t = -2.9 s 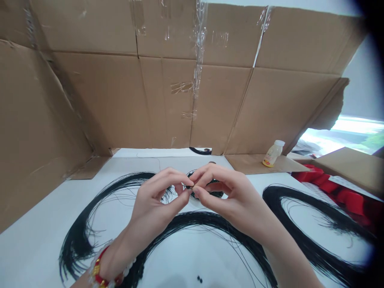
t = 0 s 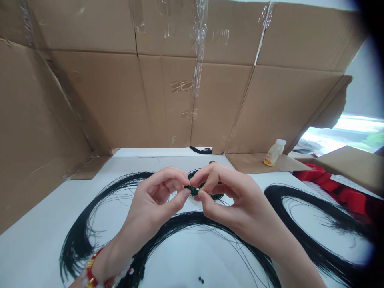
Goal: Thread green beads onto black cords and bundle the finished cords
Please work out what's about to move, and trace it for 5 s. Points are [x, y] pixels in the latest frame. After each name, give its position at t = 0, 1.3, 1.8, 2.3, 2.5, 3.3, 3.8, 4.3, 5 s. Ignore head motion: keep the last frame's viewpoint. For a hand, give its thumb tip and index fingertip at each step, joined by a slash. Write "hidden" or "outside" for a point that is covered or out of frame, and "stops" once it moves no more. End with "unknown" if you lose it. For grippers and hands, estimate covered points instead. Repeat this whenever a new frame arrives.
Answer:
left hand: [190, 189]/[188, 190] [190, 188]/[188, 185] [189, 189]/[190, 192] [191, 185]/[191, 182] [190, 184]/[190, 187] [191, 187]/[190, 192] [186, 184]/[182, 178] stops
right hand: [201, 198]/[213, 204] [197, 189]/[200, 196] [194, 191]/[199, 198] [197, 187]/[202, 193] [200, 186]/[205, 196] [195, 191]/[203, 195] [197, 186]/[204, 194] [194, 187]/[201, 197] [193, 190]/[201, 199]

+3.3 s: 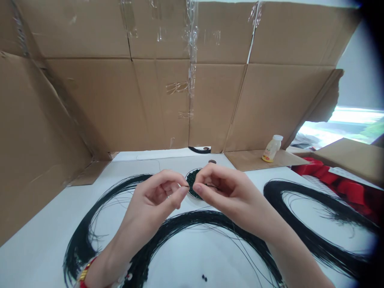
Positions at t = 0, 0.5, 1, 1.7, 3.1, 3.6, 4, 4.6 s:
left hand: [188, 186]/[187, 191] [183, 184]/[179, 178] [185, 186]/[177, 177] [186, 185]/[178, 178] [188, 185]/[181, 177] [188, 182]/[186, 180] [187, 181]/[188, 188] [185, 182]/[183, 193]
right hand: [192, 190]/[200, 194] [192, 185]/[200, 192] [190, 186]/[197, 196] [190, 189]/[198, 197] [191, 186]/[199, 195] [188, 182]/[195, 192] [188, 184]/[188, 187] [191, 193]/[194, 190]

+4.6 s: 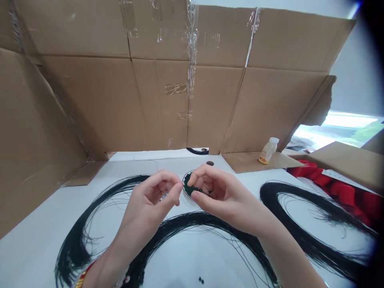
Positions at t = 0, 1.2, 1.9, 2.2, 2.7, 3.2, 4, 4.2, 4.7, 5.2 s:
black cord with green beads: [191, 189] [288, 228] [215, 170] [204, 176] [202, 174] [202, 177] [202, 179] stops
pair of small green beads: [201, 280] hidden [219, 176] [201, 171] [193, 172] [194, 176] [198, 178] [198, 178] [198, 180] [203, 181]
left hand: [183, 184]/[182, 196] [205, 282]/outside [207, 173]/[206, 170] [198, 173]/[196, 172] [193, 173]/[198, 175] [197, 175]/[199, 176] [196, 177]/[201, 177] [195, 178]/[201, 179] [194, 180]/[200, 181] [196, 182]/[203, 181]
right hand: [189, 195]/[192, 193] [245, 190]/[253, 195] [217, 170]/[220, 177] [207, 175]/[217, 185] [203, 175]/[210, 183] [203, 177]/[215, 187] [203, 183]/[214, 190] [203, 182]/[215, 189] [203, 183]/[215, 190] [204, 180]/[217, 187]

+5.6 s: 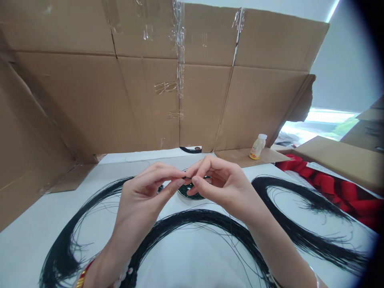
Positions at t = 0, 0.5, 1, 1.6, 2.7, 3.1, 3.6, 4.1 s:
black cord with green beads: [189, 178] [188, 181] [188, 176] [187, 175] [183, 184] [182, 185] stops
pair of small green beads: [184, 178] [185, 180] [183, 177] [180, 176] [178, 181] stops
left hand: [184, 179]/[187, 179] [183, 182]/[187, 183] [185, 179]/[182, 175] [181, 177]/[174, 171] [171, 183]/[178, 181] stops
right hand: [187, 181]/[201, 186] [185, 183]/[199, 187] [187, 178]/[197, 185] [189, 178]/[198, 186] [185, 191]/[198, 197] [182, 191]/[197, 200] [181, 193]/[196, 201] [180, 195]/[196, 202]

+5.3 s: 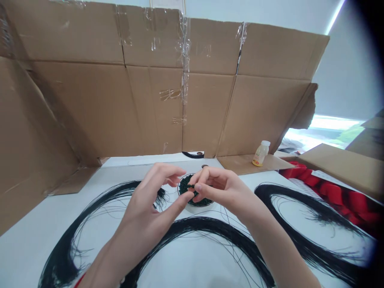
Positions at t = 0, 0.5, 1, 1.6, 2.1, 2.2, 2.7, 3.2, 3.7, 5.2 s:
left hand: [185, 191]/[189, 180] [183, 179]/[185, 192] [186, 183]/[185, 196] [180, 178]/[178, 198] [173, 175]/[173, 192] [174, 175]/[174, 192] [180, 180]/[178, 197] [166, 174]/[176, 185] [179, 197]/[182, 196] [185, 205]/[183, 206]
right hand: [191, 186]/[202, 194] [189, 188]/[197, 192] [185, 192]/[190, 192] [195, 177]/[189, 187] [194, 187]/[200, 189] [194, 186]/[200, 189] [194, 189]/[204, 192] [197, 187]/[204, 192] [196, 189]/[203, 193] [193, 197]/[198, 203]

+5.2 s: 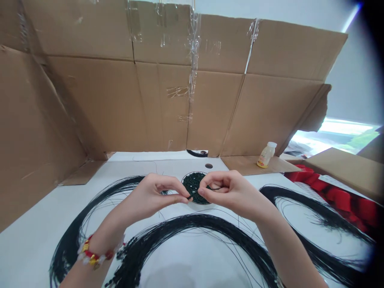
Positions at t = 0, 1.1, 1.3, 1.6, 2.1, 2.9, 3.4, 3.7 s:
black cord with green beads: [199, 191] [201, 209] [198, 210] [205, 216] stops
left hand: [190, 200]/[189, 201] [110, 244]/[101, 247] [127, 243]/[119, 250] [114, 267]/[112, 271] [56, 286]/[67, 275] [90, 243]/[104, 227] [89, 234]/[100, 221] [95, 218]/[106, 204]
right hand: [198, 193]/[203, 199] [299, 229]/[305, 243] [262, 227]/[273, 238] [268, 246]/[275, 250] [118, 266]/[120, 260] outside unknown

